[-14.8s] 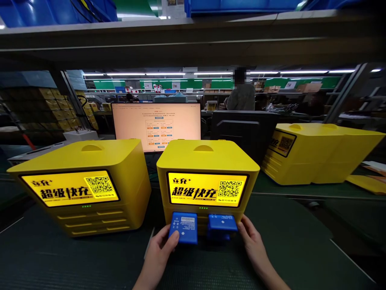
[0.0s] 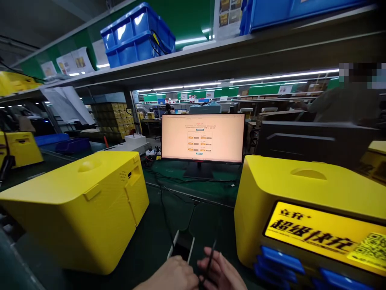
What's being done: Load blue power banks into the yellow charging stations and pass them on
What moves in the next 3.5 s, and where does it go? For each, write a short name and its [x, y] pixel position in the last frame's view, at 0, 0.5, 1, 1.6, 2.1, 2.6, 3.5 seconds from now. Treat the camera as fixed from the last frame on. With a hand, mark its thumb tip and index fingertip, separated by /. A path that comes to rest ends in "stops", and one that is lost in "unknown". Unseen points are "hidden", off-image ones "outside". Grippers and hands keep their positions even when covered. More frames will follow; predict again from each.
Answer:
yellow charging station: [308, 219] [308, 219] [308, 219] [308, 219] [308, 219] [279, 213] [248, 207]
yellow charging station: [87, 208] [92, 212] [114, 233] [107, 230] [128, 197] [134, 180] [134, 180]
left hand: outside [101, 161]/[92, 160] [119, 177]/[127, 169] [124, 182]/[131, 170] [126, 153]/[101, 161] [185, 252]/[192, 231] [224, 245]/[205, 218]

